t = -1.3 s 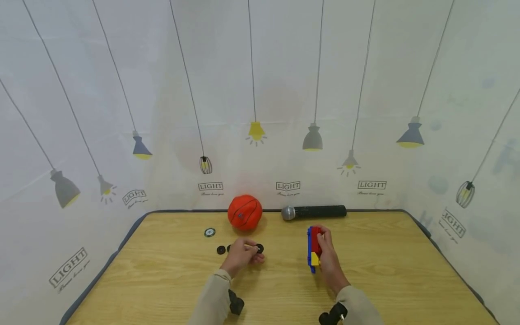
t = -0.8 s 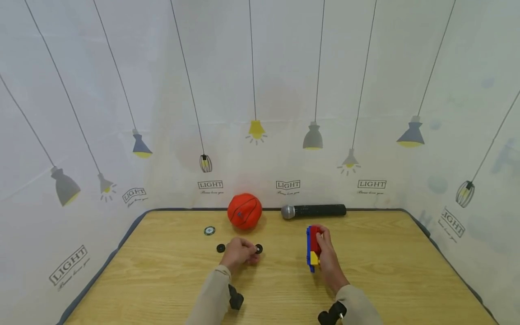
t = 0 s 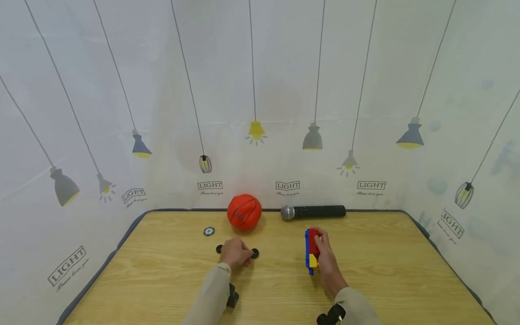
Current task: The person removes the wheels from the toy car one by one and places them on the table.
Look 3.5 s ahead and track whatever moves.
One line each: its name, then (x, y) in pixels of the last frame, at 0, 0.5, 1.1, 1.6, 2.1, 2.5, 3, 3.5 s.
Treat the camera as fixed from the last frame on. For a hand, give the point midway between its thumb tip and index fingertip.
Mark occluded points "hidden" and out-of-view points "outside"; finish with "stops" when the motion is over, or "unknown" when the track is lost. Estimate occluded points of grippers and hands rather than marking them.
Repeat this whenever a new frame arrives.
red, yellow and blue toy block car: (312, 250) (312, 251) (306, 254) (300, 261) (292, 260) (288, 261) (289, 269) (288, 276)
left hand: (252, 249) (248, 248) (264, 237) (288, 239) (280, 244) (274, 250) (275, 262) (272, 268)
right hand: (313, 227) (313, 227) (305, 229) (295, 234) (289, 245) (298, 254) (299, 264) (298, 272)

